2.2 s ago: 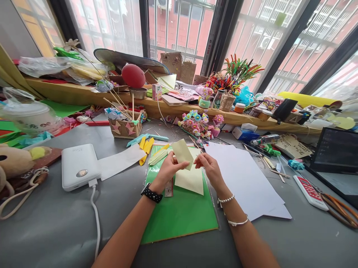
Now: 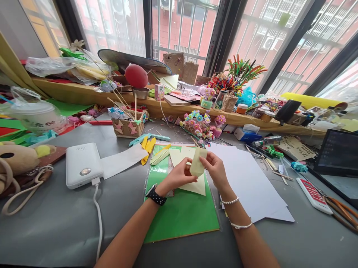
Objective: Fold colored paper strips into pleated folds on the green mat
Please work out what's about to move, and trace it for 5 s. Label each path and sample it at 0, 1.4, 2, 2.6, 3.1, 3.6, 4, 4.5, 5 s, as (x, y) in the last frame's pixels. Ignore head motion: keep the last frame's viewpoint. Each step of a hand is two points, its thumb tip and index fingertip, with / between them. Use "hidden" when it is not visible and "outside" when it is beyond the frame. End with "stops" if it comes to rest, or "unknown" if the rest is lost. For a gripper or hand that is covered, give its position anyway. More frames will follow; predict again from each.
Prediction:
small pale yellow paper piece: (198, 162) (191, 169) (189, 171) (186, 168) (189, 170) (187, 172) (188, 171) (189, 168) (190, 167)
left hand: (200, 178)/(197, 166) (193, 162)/(190, 171) (190, 157)/(185, 168) (190, 158)/(190, 164) (194, 162)/(193, 169) (193, 160)/(195, 169) (193, 160)/(198, 161) (194, 162)/(197, 162) (195, 167)/(192, 170)
right hand: (202, 157)/(199, 153) (198, 159)/(197, 158) (196, 163)/(190, 159) (195, 162)/(191, 159) (197, 159)/(192, 162) (194, 164)/(191, 161) (193, 164)/(190, 167) (195, 163)/(192, 165) (195, 162)/(194, 165)

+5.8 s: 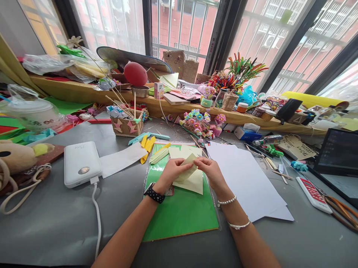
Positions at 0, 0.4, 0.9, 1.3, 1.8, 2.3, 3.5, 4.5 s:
small pale yellow paper piece: (189, 166) (189, 166) (188, 166) (187, 165) (186, 163) (190, 162) (187, 151) (191, 151)
left hand: (194, 164)/(191, 170) (194, 165)/(190, 170) (194, 165)/(191, 169) (193, 163)/(191, 165) (191, 163)/(189, 165) (193, 163)/(190, 160) stops
right hand: (194, 162)/(193, 164) (194, 161)/(193, 163) (195, 159)/(193, 164) (194, 160)/(196, 169) (193, 163)/(194, 169) (198, 158)/(198, 162) (197, 163)/(191, 157) (193, 161)/(192, 163)

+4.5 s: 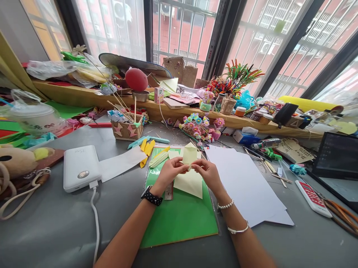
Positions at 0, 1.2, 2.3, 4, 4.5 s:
small pale yellow paper piece: (190, 155) (188, 155) (184, 159) (180, 156) (178, 156)
left hand: (191, 167)/(187, 161) (192, 170)/(189, 162) (192, 170)/(189, 165) (189, 164)/(185, 159) (186, 162)/(181, 156)

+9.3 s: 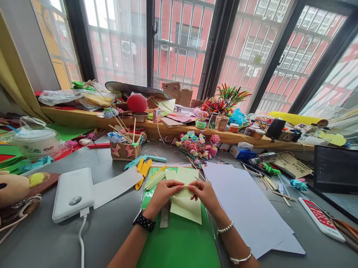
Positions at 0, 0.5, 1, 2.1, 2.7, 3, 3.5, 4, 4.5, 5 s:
small pale yellow paper piece: (185, 190) (185, 191) (186, 190) (187, 186) (181, 186) (181, 185) (185, 181) (191, 179) (188, 183) (187, 184)
left hand: (184, 187)/(185, 186) (183, 187)/(185, 187) (183, 187)/(184, 186) (184, 184)/(182, 178) (181, 180)/(176, 172) (180, 180)/(175, 172) (186, 187)/(182, 176) (186, 187)/(185, 187) (187, 185)/(185, 184) (184, 185)/(186, 183)
right hand: (188, 186)/(188, 190) (188, 186)/(188, 191) (190, 183)/(190, 189) (192, 182)/(190, 187) (188, 187)/(184, 193) (192, 182)/(186, 188) (186, 188)/(187, 193) (189, 185)/(188, 190) (192, 183)/(192, 184) (192, 185)/(189, 182)

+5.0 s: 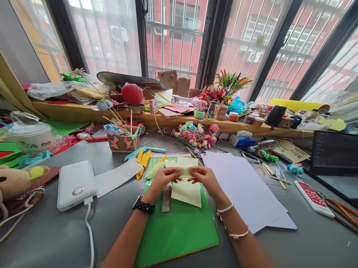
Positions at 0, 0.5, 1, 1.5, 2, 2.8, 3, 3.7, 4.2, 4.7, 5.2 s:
left hand: (182, 173)/(185, 171) (182, 169)/(184, 172) (184, 174)/(185, 172) (184, 172)/(184, 173) (184, 172)/(184, 172) (184, 173)/(183, 173) (184, 173)/(183, 174) (183, 172)/(182, 172) (183, 172)/(182, 173) (185, 173)/(183, 175) (185, 176)/(184, 181)

